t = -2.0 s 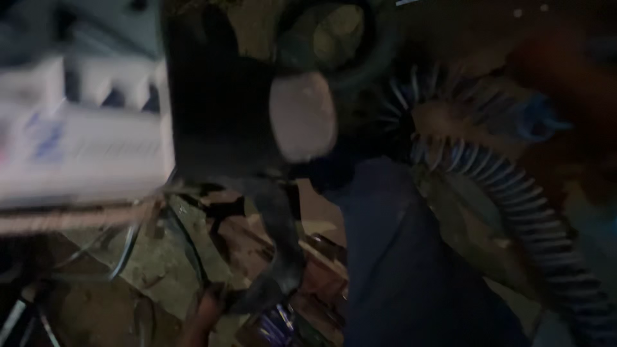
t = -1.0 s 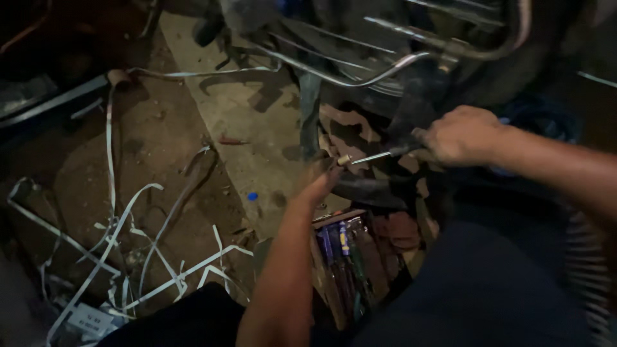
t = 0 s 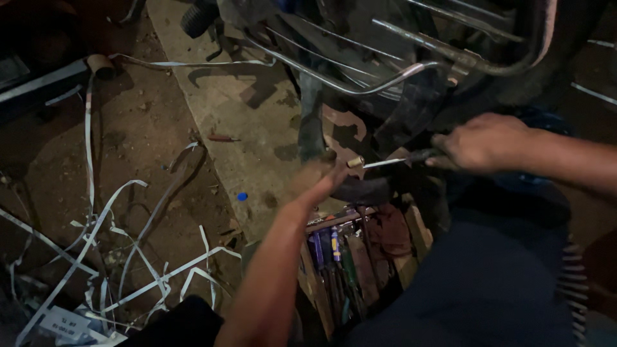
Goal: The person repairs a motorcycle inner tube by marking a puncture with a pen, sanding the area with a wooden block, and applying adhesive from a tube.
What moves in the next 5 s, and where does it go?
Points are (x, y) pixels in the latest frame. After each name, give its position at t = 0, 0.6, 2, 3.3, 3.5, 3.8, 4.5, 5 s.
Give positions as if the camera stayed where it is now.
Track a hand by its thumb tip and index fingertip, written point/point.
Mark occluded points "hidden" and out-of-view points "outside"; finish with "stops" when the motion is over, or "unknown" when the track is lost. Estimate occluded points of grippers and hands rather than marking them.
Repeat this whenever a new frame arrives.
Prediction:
black rubber inner tube: (362, 190) (363, 195) (358, 200) (358, 201) (360, 203) (365, 204) (365, 213) (372, 224)
air inflator nozzle with blue coiled hose: (415, 157) (404, 166) (439, 102) (394, 173) (399, 176) (406, 181) (392, 186) (406, 176)
left hand: (340, 171)/(338, 168) (340, 179)/(336, 184) (287, 166)/(280, 162) (326, 190)/(323, 181) (329, 196)/(332, 187) (329, 196)/(330, 193) (323, 203)/(322, 199) (309, 209)/(308, 203)
right hand: (429, 161)/(441, 141) (422, 172)/(431, 156) (458, 133)/(467, 95) (409, 178)/(427, 166) (413, 182)/(436, 173) (416, 190)/(443, 186) (405, 189)/(415, 176) (436, 183)/(431, 163)

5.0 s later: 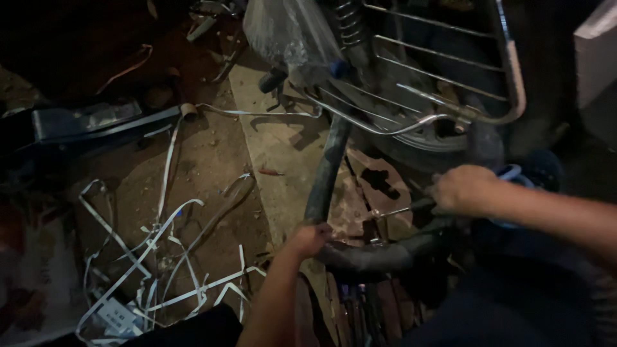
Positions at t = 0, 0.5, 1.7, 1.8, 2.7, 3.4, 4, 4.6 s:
black rubber inner tube: (386, 256) (434, 272) (426, 266) (428, 265) (435, 264) (439, 269) (455, 261) (461, 252)
air inflator nozzle with blue coiled hose: (416, 205) (446, 194) (410, 216) (409, 216) (408, 217) (409, 218) (614, 264) outside
left hand: (330, 233)/(330, 229) (358, 238)/(360, 232) (366, 232)/(366, 228) (366, 232)/(367, 228) (368, 234)/(366, 231) (368, 234)/(367, 230) (370, 225)/(368, 221) (335, 199)/(332, 199)
right hand: (440, 212)/(438, 197) (465, 199)/(456, 181) (420, 210)/(423, 211) (419, 211)/(425, 210) (422, 212)/(419, 211) (412, 218)/(422, 214) (588, 282)/(600, 259) (527, 249)/(476, 235)

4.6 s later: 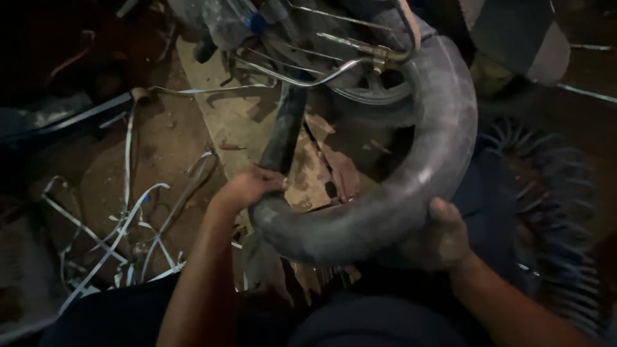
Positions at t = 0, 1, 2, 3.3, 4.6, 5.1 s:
black rubber inner tube: (395, 212) (277, 34) (319, 54) (284, 102) (283, 110) (296, 108)
left hand: (279, 181)/(280, 182) (191, 117)/(174, 58) (203, 92)/(166, 4) (207, 177)/(183, 95) (217, 158)/(188, 104) (220, 155)/(192, 87)
right hand: (438, 199)/(398, 194) (342, 74)/outside (438, 128)/(453, 115) (341, 130)/(351, 57) (368, 136)/(335, 108) (350, 144)/(359, 121)

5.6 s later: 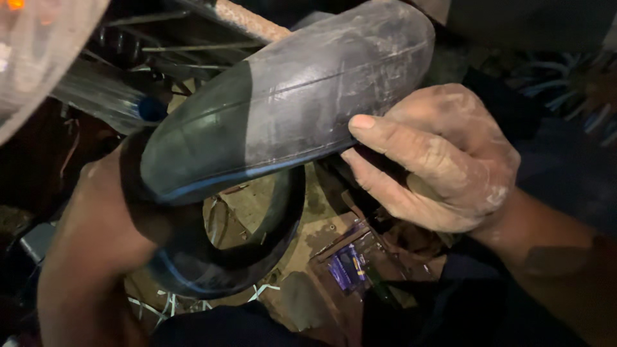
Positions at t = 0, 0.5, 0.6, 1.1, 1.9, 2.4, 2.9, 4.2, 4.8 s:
black rubber inner tube: (284, 111) (289, 112) (285, 111) (291, 109) (233, 137) (231, 135) (287, 105) (276, 93) (278, 94)
white ballpoint pen: hidden hidden hidden hidden hidden hidden hidden outside (392, 290)
left hand: (184, 195)/(177, 137) (196, 204)/(173, 140) (198, 203)/(174, 142) (201, 181)/(185, 117) (182, 164)/(170, 116) (192, 160)/(182, 110) (175, 175)/(171, 118) (179, 177)/(155, 98) (174, 172)/(155, 104)
right hand: (351, 159)/(363, 124) (344, 171)/(340, 162) (347, 173)/(347, 164) (373, 229)/(379, 226) (365, 271)/(363, 254) (357, 271)/(356, 260) (345, 275)/(348, 267) (283, 330)/(283, 264) (333, 198)/(354, 214)

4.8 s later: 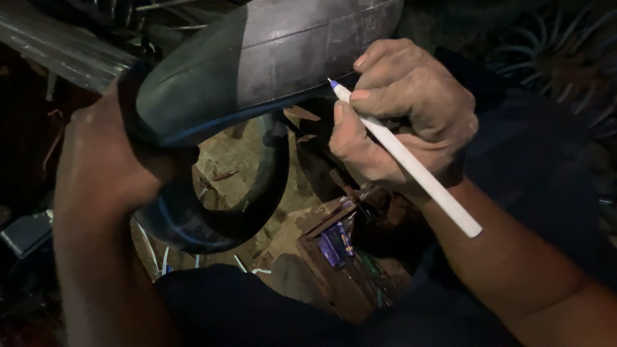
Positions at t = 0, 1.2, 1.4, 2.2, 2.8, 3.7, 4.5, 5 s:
black rubber inner tube: (265, 58) (256, 69) (257, 66) (261, 72) (262, 73) (265, 70) (261, 74) (218, 92)
white ballpoint pen: (405, 159) (397, 152) (386, 152) (397, 151) (397, 151) (394, 161) (429, 164) (332, 230)
left hand: (186, 146)/(157, 84) (190, 151)/(160, 95) (192, 158)/(161, 101) (191, 161)/(159, 111) (197, 167)/(165, 113) (196, 167)/(162, 109) (195, 173)/(158, 117) (187, 139)/(139, 64)
right hand: (344, 106)/(365, 107) (321, 99)/(345, 102) (319, 110)/(340, 106) (325, 117)/(344, 107) (329, 96)/(344, 105) (326, 124)/(344, 120) (347, 130)/(358, 120) (363, 201)/(363, 197)

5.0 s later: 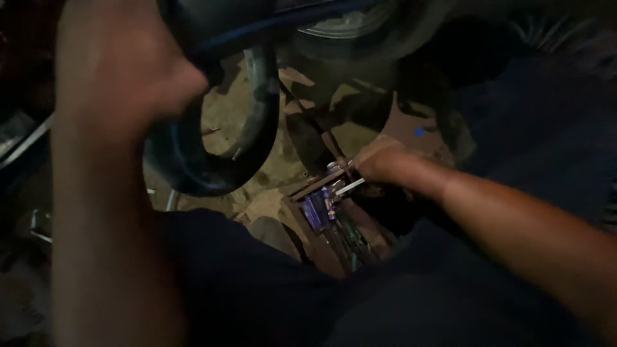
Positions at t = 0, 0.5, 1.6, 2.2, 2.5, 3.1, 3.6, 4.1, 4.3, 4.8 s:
black rubber inner tube: (251, 29) hidden (307, 52) (309, 79) (307, 16) outside outside outside outside outside
small red-handled valve tool: (209, 131) (209, 131) (209, 131) (226, 110) (263, 133) (285, 119) (285, 119) (285, 124) stops
right hand: (366, 176)/(366, 173) (345, 185)/(340, 178) (292, 132)/(291, 122) (293, 129)/(294, 115) (287, 126)/(293, 109) (284, 119)/(293, 99) (283, 125)/(292, 104) (288, 119)/(287, 112) (285, 122)/(279, 111) (283, 128)/(277, 121)

